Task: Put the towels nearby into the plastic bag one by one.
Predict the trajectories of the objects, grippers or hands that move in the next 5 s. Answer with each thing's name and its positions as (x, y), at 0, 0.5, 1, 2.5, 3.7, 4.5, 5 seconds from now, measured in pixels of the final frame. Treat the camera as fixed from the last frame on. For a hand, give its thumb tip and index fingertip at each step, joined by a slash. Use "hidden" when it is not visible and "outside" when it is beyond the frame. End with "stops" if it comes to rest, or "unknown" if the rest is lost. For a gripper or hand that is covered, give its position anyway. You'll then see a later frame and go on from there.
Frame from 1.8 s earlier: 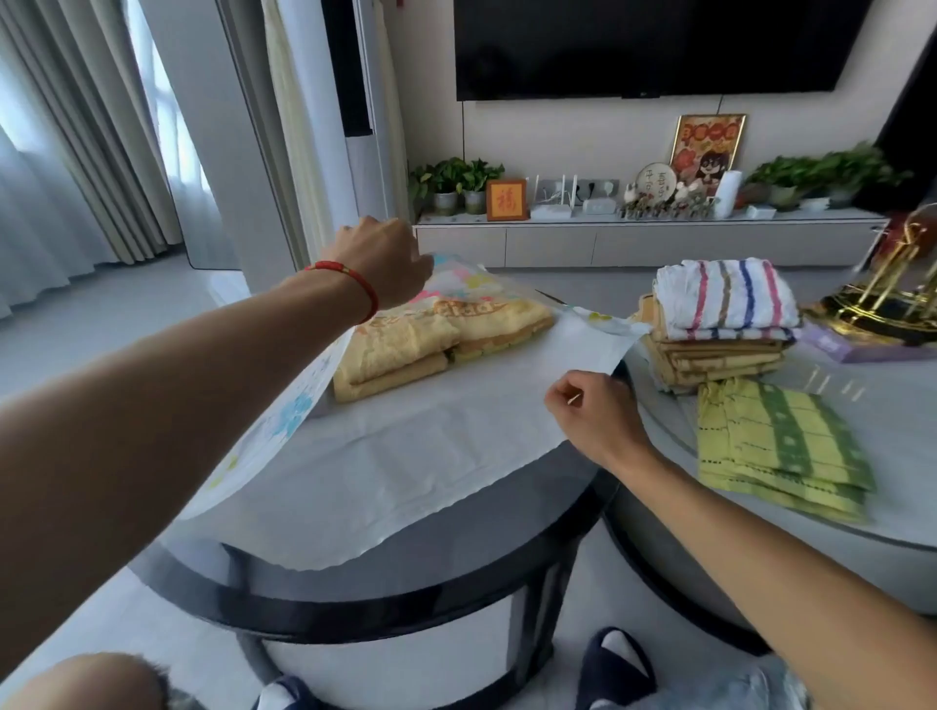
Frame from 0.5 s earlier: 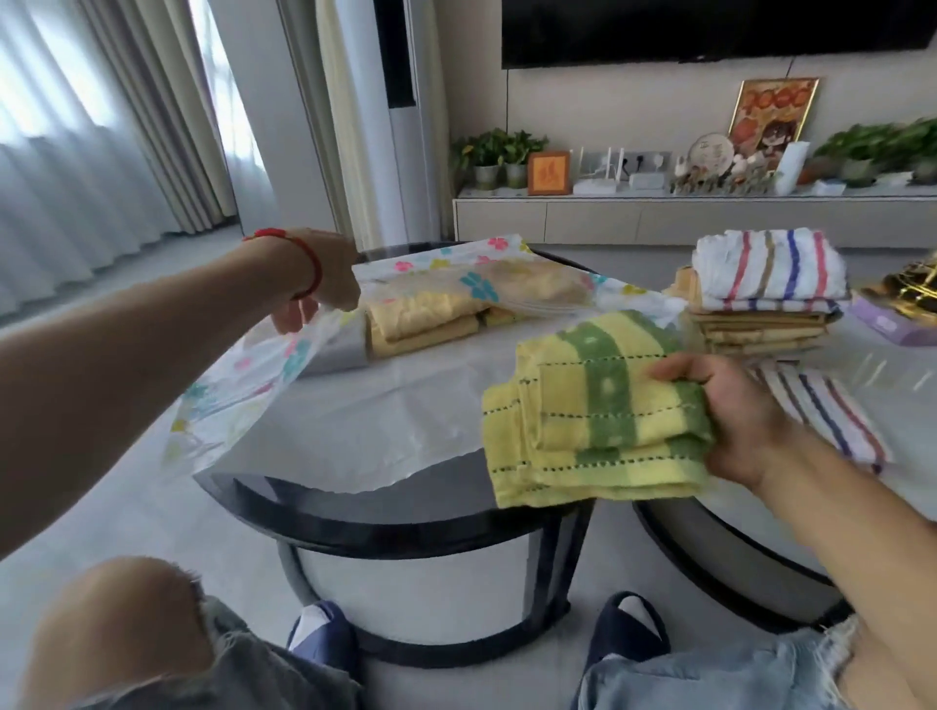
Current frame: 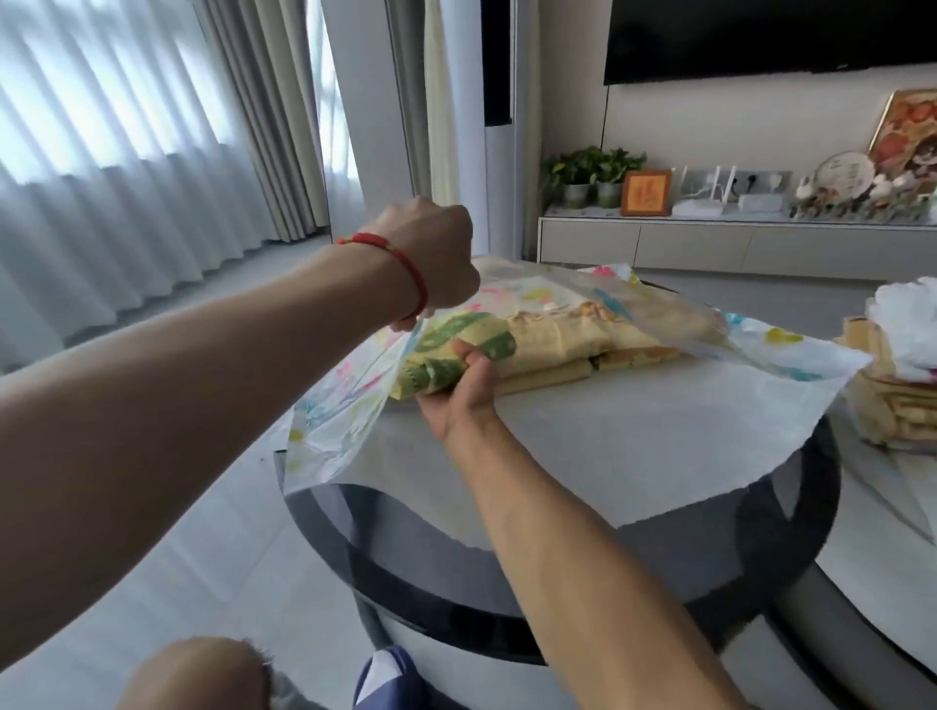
clear floral plastic bag: (564, 373) (557, 367) (550, 389) (557, 407) (550, 391) (557, 405) (548, 386)
white towel with red, blue and brown stripes: outside outside outside (665, 394) (712, 391) stops
white towel with red, blue and brown stripes: (908, 325) (908, 325) (908, 325) (908, 325) outside outside (585, 401)
left hand: (445, 257)/(441, 280) (454, 266)/(443, 283) (581, 313)/(584, 295) (721, 258)/(722, 257) (768, 324)/(749, 323) (713, 300)/(692, 291) (607, 265)/(583, 252)
right hand: (450, 344)/(434, 326) (403, 367)/(403, 359) (634, 468)/(619, 474) (701, 397)/(687, 386) outside outside (647, 429)/(619, 417)

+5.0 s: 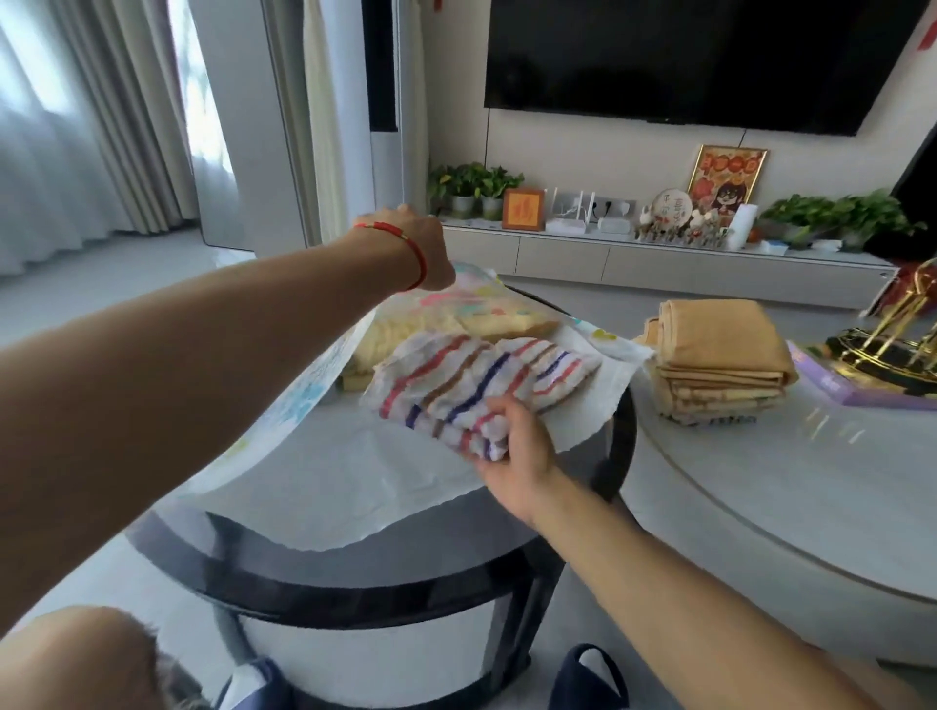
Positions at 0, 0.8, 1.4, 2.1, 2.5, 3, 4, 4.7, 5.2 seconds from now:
clear floral plastic bag: (395, 373) (394, 381) (400, 380) (402, 376) (425, 371) (372, 389) (393, 369) (404, 381) (392, 381)
white towel with red, blue and brown stripes: (447, 391) (410, 420) (415, 406) (437, 415) (437, 415) (437, 415) (437, 415) (447, 396) (440, 414)
plain tan towel: (717, 337) (717, 337) (717, 337) (721, 334) (717, 330) (723, 396) (300, 431) (334, 466) (334, 466)
yellow towel with orange lettering: (717, 385) (717, 385) (717, 385) (717, 385) (717, 385) (717, 385) (717, 385) (717, 385) (712, 356)
left hand: (444, 263)/(423, 252) (451, 277)/(423, 274) (457, 287)/(424, 283) (544, 327)/(563, 315) (556, 336)/(570, 322) (405, 319)/(423, 301) (337, 305)/(340, 309) (387, 310)/(421, 285) (524, 337)/(538, 325)
right hand: (479, 407)/(458, 398) (483, 397)/(484, 381) (431, 429)/(434, 397) (746, 349)/(780, 352) (724, 329)/(748, 333) (764, 365)/(729, 360) (263, 455)/(253, 494) (419, 426)/(422, 410) (702, 380)/(709, 388)

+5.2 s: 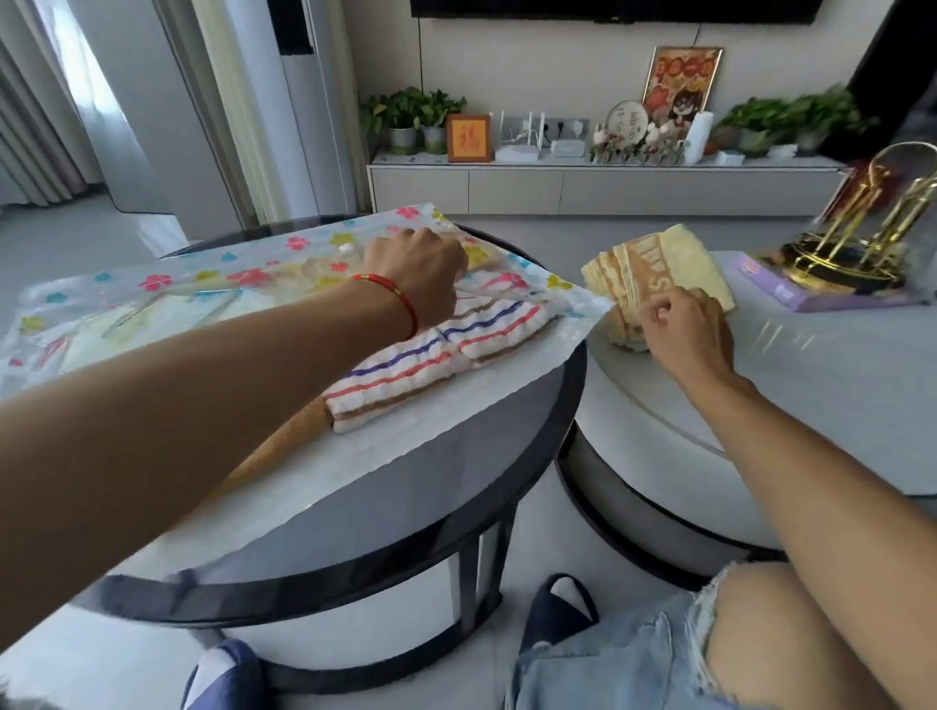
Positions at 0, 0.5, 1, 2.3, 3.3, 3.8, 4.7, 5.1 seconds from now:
clear floral plastic bag: (300, 344) (346, 345) (310, 352) (336, 340) (301, 356) (292, 344) (287, 354) (351, 326)
yellow towel with orange lettering: (659, 275) (653, 277) (657, 349) (482, 298) stops
yellow towel with orange lettering: hidden hidden hidden (652, 274) (677, 309) (368, 319) (371, 356) (371, 356)
white towel with pastel stripes: hidden hidden hidden (621, 278) (621, 278) (621, 278) (621, 278) (641, 283)
left hand: (449, 276)/(465, 260) (486, 225)/(483, 220) (480, 177)/(474, 169) (509, 251)/(514, 241) (410, 235)/(438, 212) (352, 203)/(363, 200) (444, 277)/(459, 256) (516, 301)/(529, 280)
right hand: (651, 303)/(659, 311) (674, 282)/(708, 270) (686, 303)/(635, 314) (659, 288)/(668, 290) (703, 287)/(678, 285) (386, 335)/(373, 336) (601, 343)/(603, 369) (687, 284)/(712, 282)

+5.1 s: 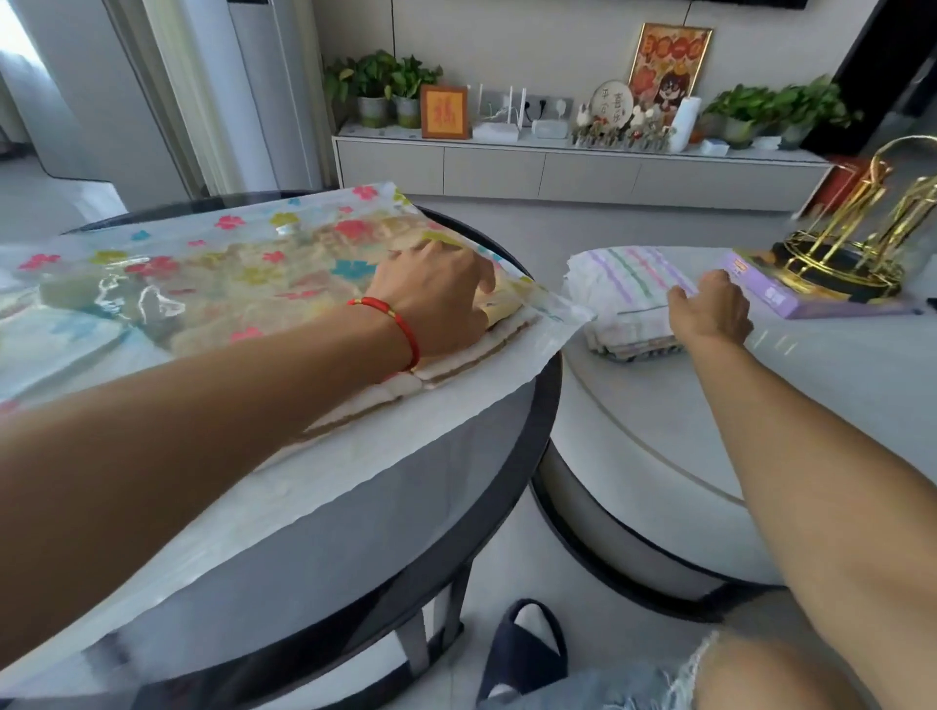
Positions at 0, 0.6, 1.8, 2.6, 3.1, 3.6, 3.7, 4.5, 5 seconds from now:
clear floral plastic bag: (263, 337) (249, 336) (68, 383) (146, 365) (122, 354) (151, 364) (136, 360) (252, 328) (229, 316)
white towel with red, blue and brown stripes: (476, 351) (476, 351) (476, 351) (476, 351) (462, 311) (398, 356) (398, 356) hidden hidden
plain tan towel: (82, 523) (82, 523) (82, 523) (82, 523) (82, 523) (75, 465) (65, 457) hidden hidden
yellow towel with orange lettering: (498, 300) (498, 300) (498, 300) (498, 300) (429, 286) (357, 292) stops
yellow towel with orange lettering: (297, 371) (297, 371) (297, 371) (208, 354) (130, 373) stops
white towel with pastel stripes: (630, 293) (654, 277) outside outside stops
green striped towel: (641, 351) (641, 351) (641, 351) (641, 351) (641, 351) (641, 351) (641, 351) (635, 298) (658, 309)
left hand: (476, 308)/(495, 282) (440, 290)/(472, 264) outside (169, 258)/(231, 253) (213, 238)/(283, 240) (219, 244)/(275, 232) (210, 238)/(267, 226) (499, 296)/(506, 275) (465, 278)/(467, 256)
right hand: (677, 287)/(704, 285) (659, 271)/(650, 268) outside (242, 402)/(257, 357) (407, 339)/(431, 301) (81, 526)/(33, 478) (84, 519)/(28, 484) (691, 301)/(711, 321) (672, 312)/(649, 302)

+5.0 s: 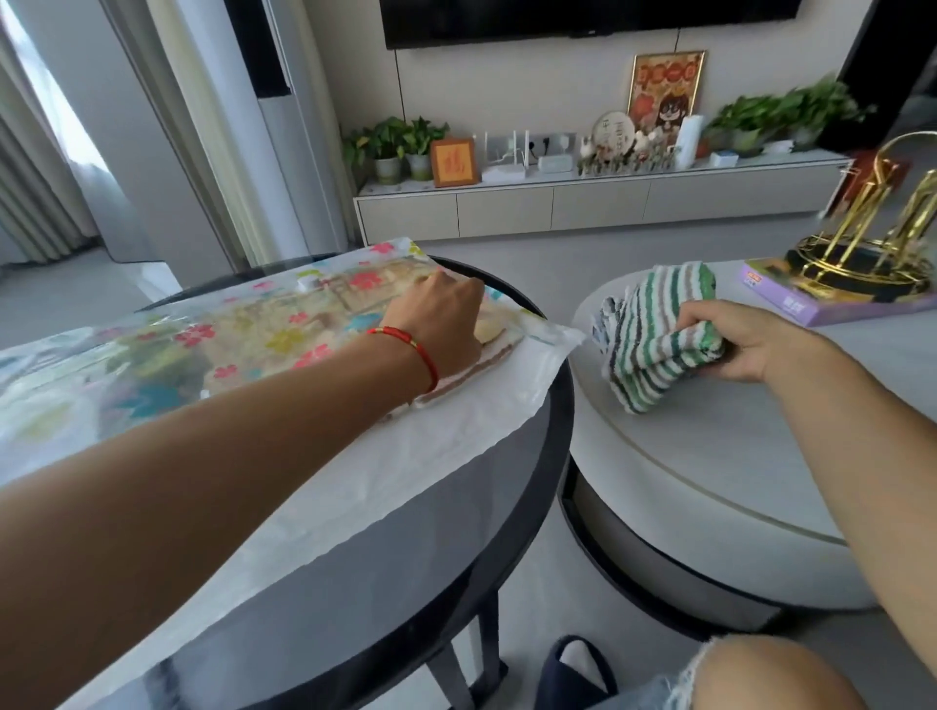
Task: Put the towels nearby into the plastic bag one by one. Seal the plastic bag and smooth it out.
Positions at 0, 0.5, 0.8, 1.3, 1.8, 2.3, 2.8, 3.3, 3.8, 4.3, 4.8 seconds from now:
clear floral plastic bag: (263, 381) (222, 430) (235, 409) (227, 415) (238, 403) (313, 375) (268, 392) (199, 441) (177, 431) (168, 436) (202, 411)
green striped towel: (659, 334) (500, 425) (344, 312) (394, 311) (385, 329) (374, 350) stops
blue striped towel: (603, 328) (603, 328) (603, 328) (603, 328) (603, 328) (641, 340) (680, 386) (305, 467) (212, 392) (162, 395) (162, 395)
left hand: (467, 326)/(469, 305) (353, 231)/(335, 230) (347, 190)/(338, 182) (361, 217)/(354, 215) (471, 316)/(481, 296) (494, 348)/(513, 327) (391, 393)/(415, 329) (224, 281)/(226, 309) (230, 256)/(190, 292) (322, 438)/(357, 393) (285, 499)/(321, 468)
right hand: (675, 335)/(652, 328) (550, 396)/(498, 390) (371, 331)/(347, 319) (366, 326)/(369, 328) (606, 382)/(611, 409) (675, 345)/(703, 347) (711, 397)/(676, 369) (349, 463)/(307, 451) (171, 426)/(181, 438) (524, 371)/(535, 386) (483, 400)/(487, 372)

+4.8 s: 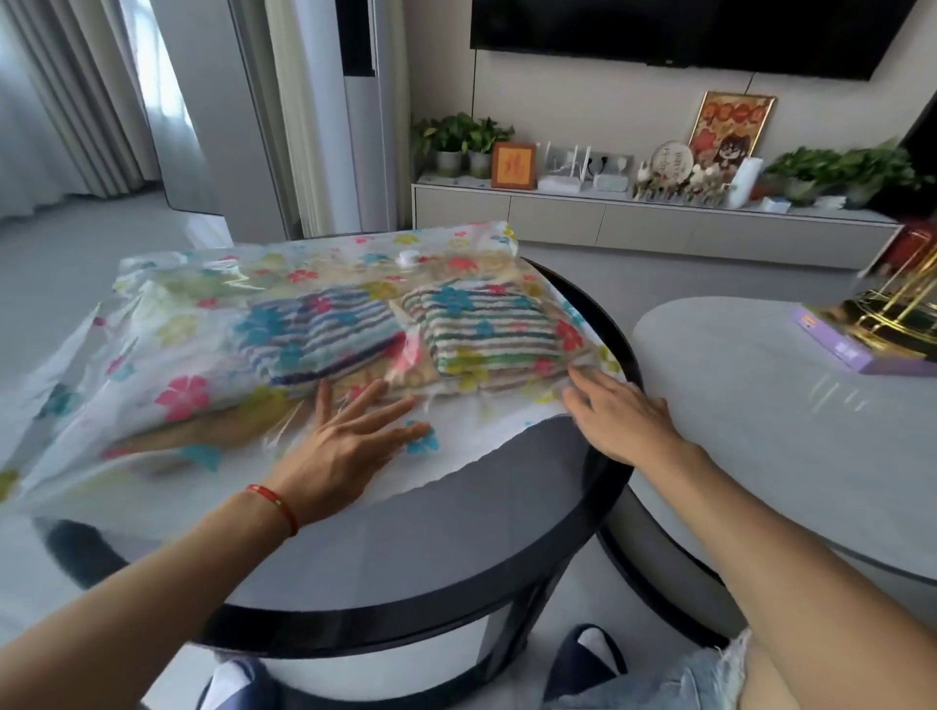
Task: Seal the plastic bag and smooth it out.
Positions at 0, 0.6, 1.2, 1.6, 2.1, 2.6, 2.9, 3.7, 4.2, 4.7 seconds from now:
clear floral plastic bag: (329, 351) (340, 354) (358, 350) (374, 350) (377, 355) (375, 356) (368, 358) (346, 357) (344, 362) (353, 366)
left hand: (396, 440)/(427, 419) (355, 457)/(355, 441) (624, 466)/(617, 467) (621, 462)/(601, 472) (625, 465)/(599, 478) (540, 466)/(531, 468) (534, 462)/(523, 465) (428, 457)/(415, 462) (434, 458)/(419, 468) (375, 476)/(359, 484)
right hand: (573, 384)/(571, 361) (599, 438)/(612, 412) (631, 437)/(650, 460) (630, 448)/(657, 458) (614, 454)/(641, 488) (629, 453)/(659, 475) (633, 451)/(642, 449) (599, 467)/(574, 455) (468, 454)/(451, 439) (524, 448)/(503, 430)

